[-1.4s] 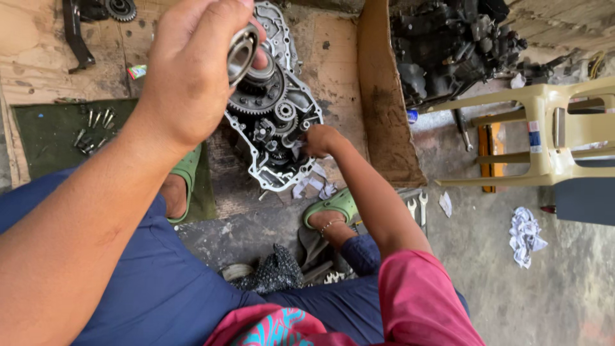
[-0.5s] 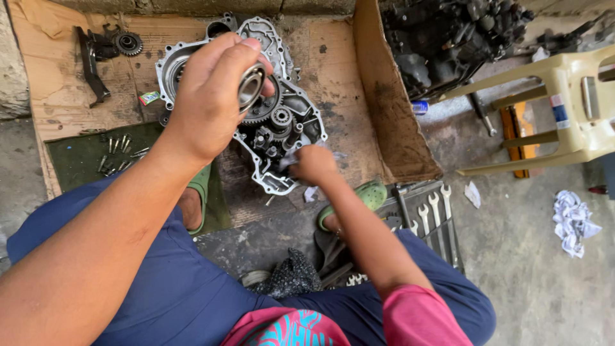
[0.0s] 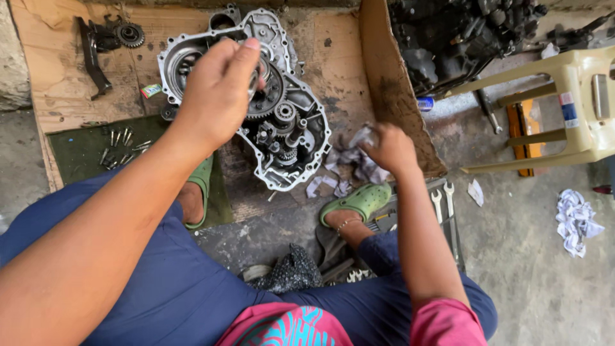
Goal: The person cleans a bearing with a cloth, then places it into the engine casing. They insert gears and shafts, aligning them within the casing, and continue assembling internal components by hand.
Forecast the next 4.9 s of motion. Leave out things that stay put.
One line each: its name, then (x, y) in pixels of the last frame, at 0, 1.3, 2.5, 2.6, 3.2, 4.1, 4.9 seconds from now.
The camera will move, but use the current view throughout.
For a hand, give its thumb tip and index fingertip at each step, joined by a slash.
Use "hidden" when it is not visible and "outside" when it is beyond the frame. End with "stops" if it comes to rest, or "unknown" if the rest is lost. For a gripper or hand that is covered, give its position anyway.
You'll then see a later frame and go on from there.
steel ball bearing: (258, 73) (301, 126) (301, 141) (300, 143) (303, 143) (306, 143) (293, 137)
greasy pale cloth rag: (362, 142) (360, 155) stops
left hand: (253, 41)/(258, 73) (297, 70)/(289, 92) (308, 84)/(296, 91) (307, 80)/(293, 86) (304, 86)/(289, 91) (307, 94)/(293, 95) (298, 153)/(284, 133)
right hand: (359, 147)/(368, 125) (301, 141)/(307, 114) (295, 151)/(294, 127) (292, 148)/(295, 121) (292, 149)/(296, 126) (294, 149)/(296, 129) (299, 137)/(295, 132)

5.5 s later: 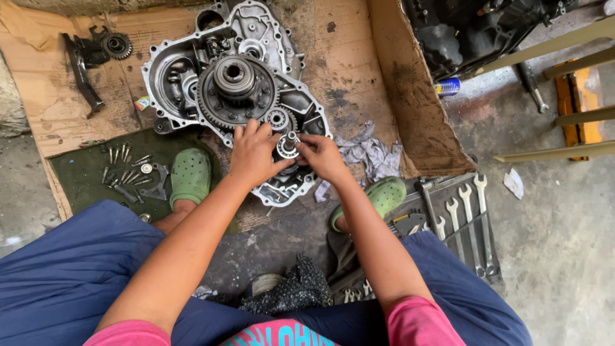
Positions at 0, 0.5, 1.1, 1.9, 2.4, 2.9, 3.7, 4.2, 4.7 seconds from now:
left hand: (291, 163)/(278, 139) (288, 165)/(278, 142) (289, 164)/(277, 147) (265, 137)/(260, 130) (264, 138)/(260, 123) (261, 136)/(255, 120) (266, 137)/(261, 115) stops
right hand: (296, 144)/(294, 139) (298, 148)/(299, 139) (298, 148)/(296, 137) (301, 154)/(295, 128) (293, 154)/(296, 140) (295, 159)/(304, 143) (287, 162)/(305, 140) (278, 157)/(300, 129) (273, 159)/(297, 130)

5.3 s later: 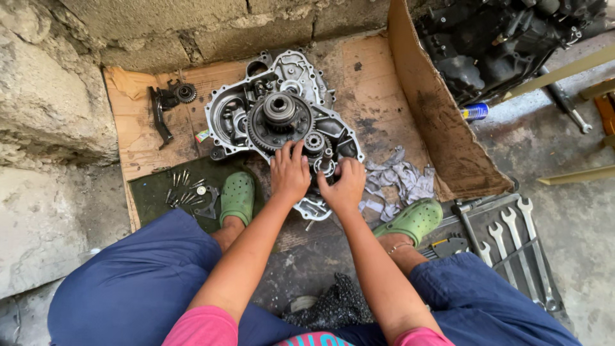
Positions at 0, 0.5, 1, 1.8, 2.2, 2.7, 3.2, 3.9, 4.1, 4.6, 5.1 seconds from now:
small toothed steel gear: (185, 92) (185, 92) (189, 93) (235, 93) (283, 92) (289, 99) (286, 102) (285, 101) (283, 102) (276, 101) (278, 102)
left hand: (306, 159)/(302, 140) (243, 168)/(239, 156) (194, 90)/(188, 79) (221, 89)/(225, 69) (268, 92)/(270, 73) (258, 85)/(259, 77) (270, 97)/(267, 92) (266, 95)/(268, 94) (265, 96)/(267, 95) (266, 107)/(274, 104) (280, 131)/(268, 97)
right hand: (321, 173)/(338, 164) (318, 174)/(335, 158) (319, 173)/(330, 154) (339, 174)/(348, 149) (286, 100)/(289, 67) (281, 111)/(278, 80) (275, 112)/(268, 82) (265, 111)/(269, 83) (266, 111)/(263, 81) (273, 107)/(258, 80) (279, 107)/(256, 88)

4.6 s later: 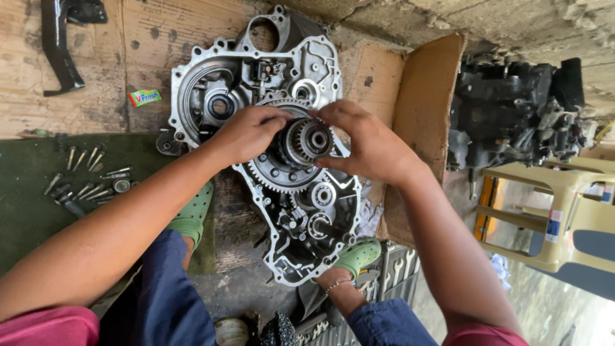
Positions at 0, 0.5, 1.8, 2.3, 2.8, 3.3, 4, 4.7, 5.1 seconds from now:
small toothed steel gear: (314, 140) (314, 140) (314, 140) (294, 130) (295, 128) (307, 134) (322, 141) (319, 146) (400, 162)
left hand: (283, 122)/(290, 117) (295, 173)/(293, 114) (300, 170)/(296, 118) (297, 168)/(286, 120) (293, 167)/(284, 119) (297, 166)/(287, 117) (307, 174)/(297, 122) (307, 175)/(300, 122) (306, 177)/(301, 125)
right hand: (320, 165)/(311, 110) (324, 164)/(301, 118) (330, 171)/(330, 152) (274, 122)/(278, 112) (286, 123)/(280, 101) (286, 116)/(284, 104) (309, 106)/(303, 114) (312, 167)/(316, 121) (408, 170)/(407, 139)

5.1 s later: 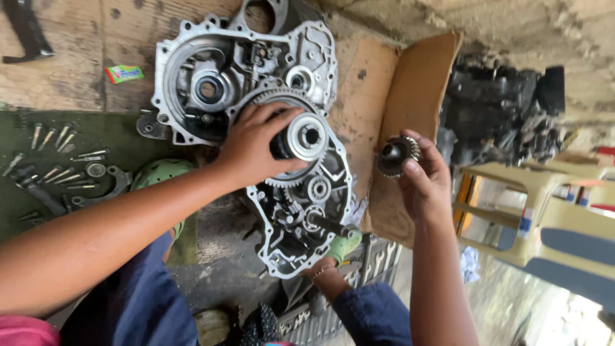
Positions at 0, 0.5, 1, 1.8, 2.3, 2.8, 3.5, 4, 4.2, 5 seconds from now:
small toothed steel gear: (397, 156) (365, 189) (321, 194) (330, 211) (327, 204) (324, 205) (324, 204) (321, 205) (320, 204) (322, 209)
left hand: (301, 166)/(298, 112) (311, 181)/(321, 127) (316, 217)/(322, 173) (343, 230)/(338, 215) (349, 228)/(344, 210) (343, 230)/(340, 208) (346, 231)/(342, 211) (343, 234)/(338, 213) (343, 233)/(336, 211) (340, 245)/(334, 233)
right hand: (407, 164)/(406, 133) (386, 175)/(362, 175) (335, 180)/(326, 184) (363, 234)/(351, 227) (360, 227)/(347, 218) (357, 229)/(346, 220) (358, 230)/(350, 214) (355, 231)/(347, 213) (351, 229)/(343, 212) (356, 222)/(345, 215)

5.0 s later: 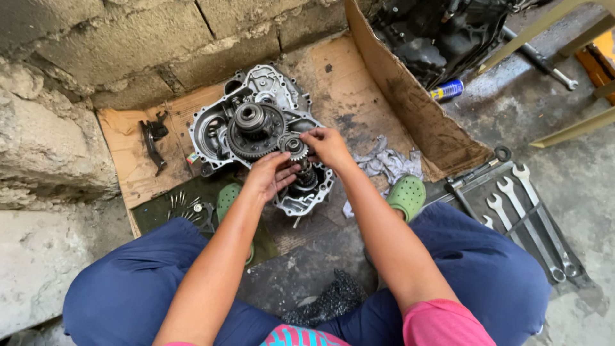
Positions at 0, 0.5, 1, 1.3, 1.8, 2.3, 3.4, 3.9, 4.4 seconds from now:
left hand: (290, 149)/(291, 148) (289, 145)/(293, 144) (287, 145)/(289, 144) (287, 147)/(291, 145) (288, 144)/(293, 144) (279, 129)/(285, 128) (278, 138)/(283, 140) (282, 140)/(285, 143) (286, 142)/(288, 144)
right hand: (298, 132)/(299, 136) (301, 135)/(302, 140) (301, 133)/(303, 138) (300, 135)/(302, 140) (298, 134)/(300, 138) (302, 120)/(298, 125) (294, 131)/(295, 137) stops

